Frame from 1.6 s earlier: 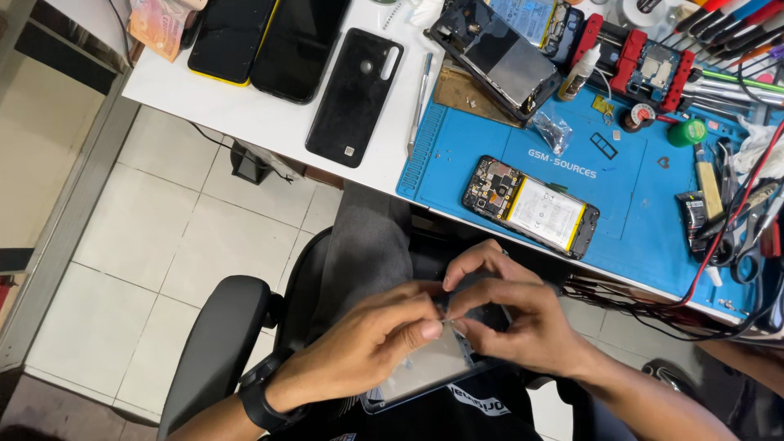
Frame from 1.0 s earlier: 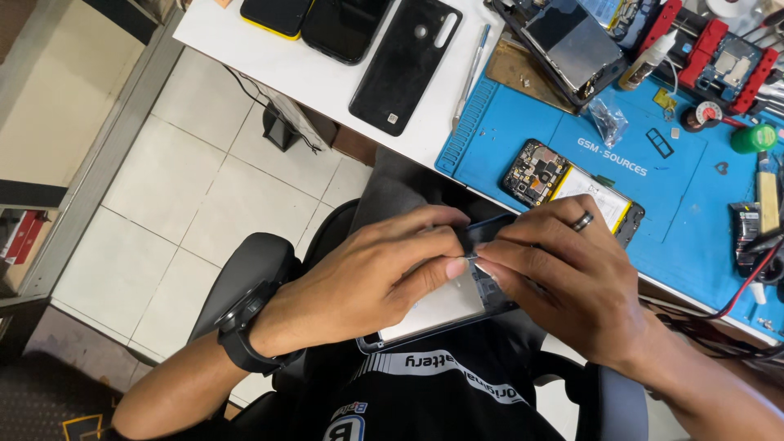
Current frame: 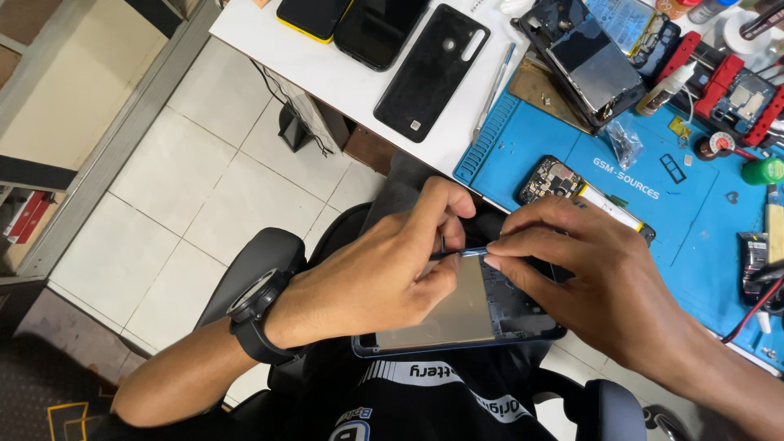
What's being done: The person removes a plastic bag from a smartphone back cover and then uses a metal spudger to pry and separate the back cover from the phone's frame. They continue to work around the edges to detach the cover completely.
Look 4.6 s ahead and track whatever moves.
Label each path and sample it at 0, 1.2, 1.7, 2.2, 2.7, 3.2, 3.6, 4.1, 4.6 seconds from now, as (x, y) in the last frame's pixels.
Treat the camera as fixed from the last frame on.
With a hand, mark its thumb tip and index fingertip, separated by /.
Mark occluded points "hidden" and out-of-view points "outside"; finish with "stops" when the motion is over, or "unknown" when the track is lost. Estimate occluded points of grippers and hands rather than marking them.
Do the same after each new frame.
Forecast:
blue phone frame with silver plate: (458, 301) (465, 311) (461, 317) (464, 315) (468, 316) (468, 318) (469, 312) (473, 317) (475, 318)
left hand: (448, 263)/(468, 220) (467, 262)/(485, 221) (465, 265)/(474, 231) (469, 260)/(474, 229) (480, 264)/(478, 233) (469, 260)/(473, 237) (470, 254)/(470, 233) (476, 259)/(472, 236) (476, 260)/(478, 238)
right hand: (497, 266)/(489, 256) (500, 255)/(489, 257) (492, 267)/(492, 262) (496, 258)/(512, 264) (496, 270)/(516, 281) (507, 268)/(531, 268) (504, 260)/(531, 258) (511, 265)/(527, 261) (512, 271)/(530, 268)

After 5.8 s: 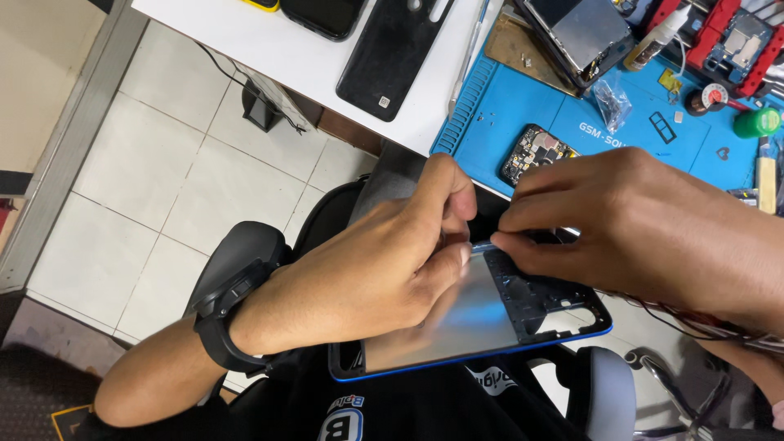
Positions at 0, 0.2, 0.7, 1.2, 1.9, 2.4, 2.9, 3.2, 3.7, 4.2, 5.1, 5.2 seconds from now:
blue phone frame with silver plate: (468, 309) (469, 304) (469, 307) (447, 298) (362, 288) (355, 225) (331, 276) (355, 272) (404, 273) (437, 282) (466, 141) (467, 141)
left hand: (462, 248)/(460, 226) (453, 243)/(460, 224) (454, 255)/(464, 212) (410, 256)/(438, 223) (293, 252)/(320, 230) (279, 263)/(262, 237) (251, 260)/(251, 244) (312, 250)/(296, 223) (359, 232)/(370, 212) (411, 244)/(413, 222) (448, 144)/(431, 124) (452, 145)/(433, 123)
right hand: (507, 256)/(507, 248) (507, 248)/(507, 239) (487, 250)/(516, 246) (467, 240)/(513, 237) (383, 222)/(433, 213) (369, 167)/(391, 169) (361, 193)/(355, 178) (369, 206)/(416, 202) (412, 209)/(471, 206) (442, 217)/(516, 210) (675, 159)/(674, 147) (677, 163)/(674, 149)

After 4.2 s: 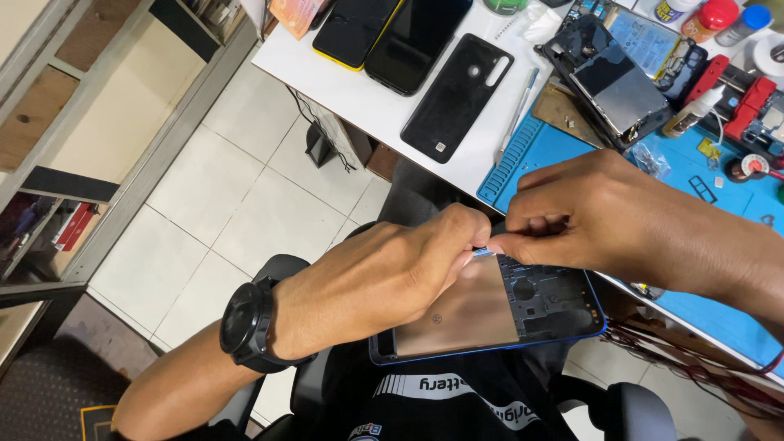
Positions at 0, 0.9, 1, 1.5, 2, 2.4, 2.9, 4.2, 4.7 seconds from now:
blue phone frame with silver plate: (485, 304) (514, 187) (514, 188) (498, 182) (511, 187) (517, 216) (535, 259) (541, 279) (544, 288)
left hand: (467, 266)/(470, 246) (498, 189)/(483, 171) (501, 190)/(484, 171) (484, 191)/(466, 179) (534, 232)/(537, 174) (487, 247)/(519, 191) (550, 351)/(520, 197) (562, 379)/(525, 207) (571, 389)/(524, 213)
right hand: (492, 248)/(561, 248) (719, 222)/(718, 210) (722, 227)/(718, 213) (700, 219)/(704, 227) (680, 228)/(685, 223) (557, 194)/(564, 188) (560, 213)/(560, 212) (540, 236)/(540, 219) (541, 234)/(532, 231)

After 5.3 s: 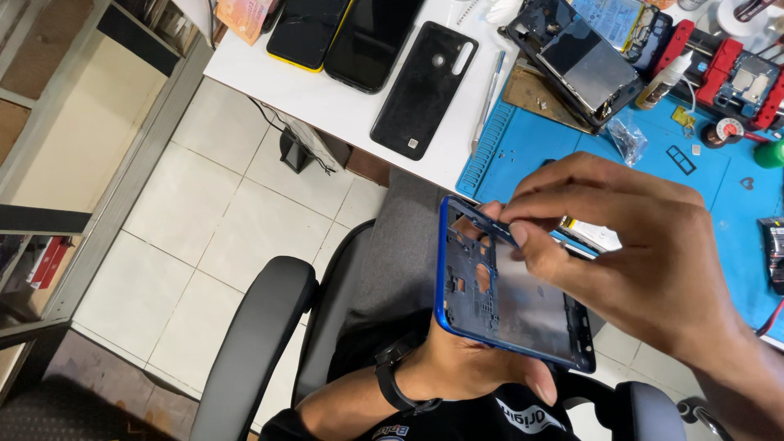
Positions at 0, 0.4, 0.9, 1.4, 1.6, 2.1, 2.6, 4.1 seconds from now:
blue phone frame with silver plate: (514, 287) (514, 285) (483, 278) (486, 280) (476, 289) (430, 287) (345, 272) (461, 235)
left hand: (546, 392)/(484, 206) (555, 380)/(486, 204) (510, 367)/(447, 207) (519, 368)/(456, 205) (507, 374)/(442, 208) (468, 347)/(395, 208) (371, 335)/(316, 210) (354, 203)/(441, 196)
right hand: (516, 229)/(501, 217) (492, 227)/(497, 223) (491, 232)/(479, 225) (479, 228)/(485, 228) (469, 235)/(466, 243) (413, 218)/(432, 237) (425, 154)/(445, 178) (468, 296)/(456, 271)

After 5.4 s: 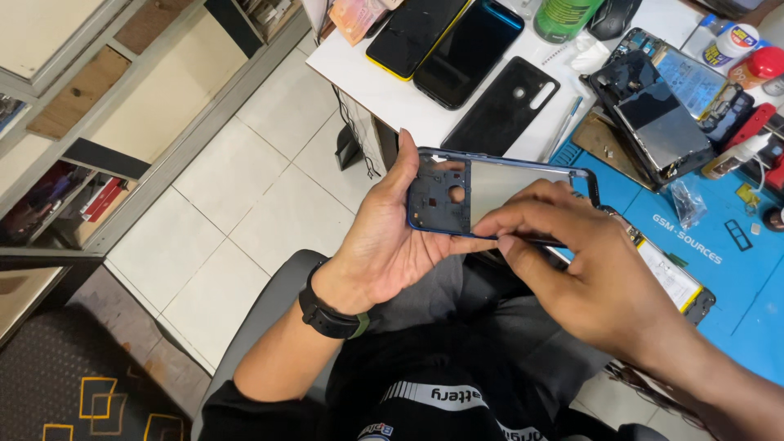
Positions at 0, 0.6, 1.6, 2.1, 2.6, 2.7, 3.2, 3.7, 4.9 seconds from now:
blue phone frame with silver plate: (502, 198) (499, 191) (510, 201) (521, 211) (534, 251) (539, 258) stops
left hand: (403, 133)/(473, 171) (398, 123)/(484, 146) (408, 131)/(479, 165) (415, 145)/(498, 156) (401, 204)/(493, 158) (402, 224)/(492, 165) (416, 233)/(505, 167) (416, 220)/(499, 169) (429, 204)/(506, 172)
right hand: (504, 237)/(479, 232) (500, 231)/(478, 232) (507, 251)/(463, 196) (511, 269)/(463, 219) (519, 326)/(511, 281) (525, 335)/(521, 282) (531, 361)/(545, 271) (532, 348)/(536, 276) (523, 349)/(511, 292)

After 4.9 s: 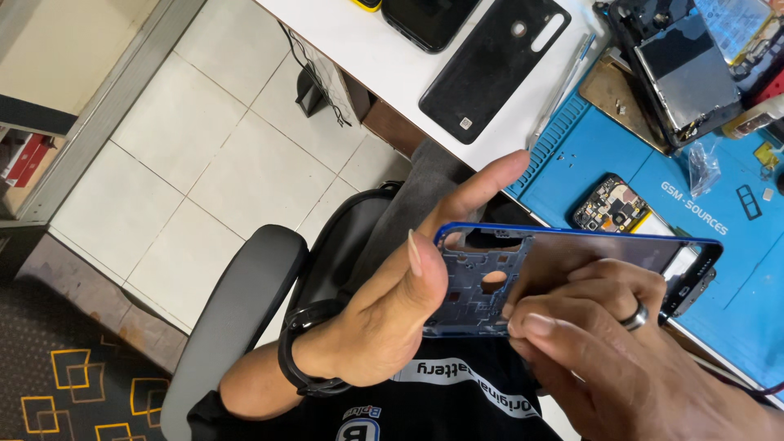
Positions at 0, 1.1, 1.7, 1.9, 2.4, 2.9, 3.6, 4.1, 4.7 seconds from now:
blue phone frame with silver plate: (566, 282) (576, 269) (584, 277) (589, 278) (584, 284) (582, 278) (618, 274) (623, 276) (615, 262)
left hand: (422, 248)/(522, 157) (439, 227)/(531, 151) (450, 244)/(535, 156) (452, 246)/(538, 155) (450, 242)/(536, 163) (441, 236)/(533, 159) (496, 210)/(574, 163) (514, 216)/(579, 167) (464, 215)/(544, 141)
right hand: (526, 359)/(520, 307) (527, 350)/(566, 304) (520, 338)/(585, 316) (533, 336)/(583, 325) (527, 341)/(565, 323) (534, 331)/(570, 315) (538, 329)/(590, 307) (542, 322)/(571, 301) (696, 347)/(758, 333)

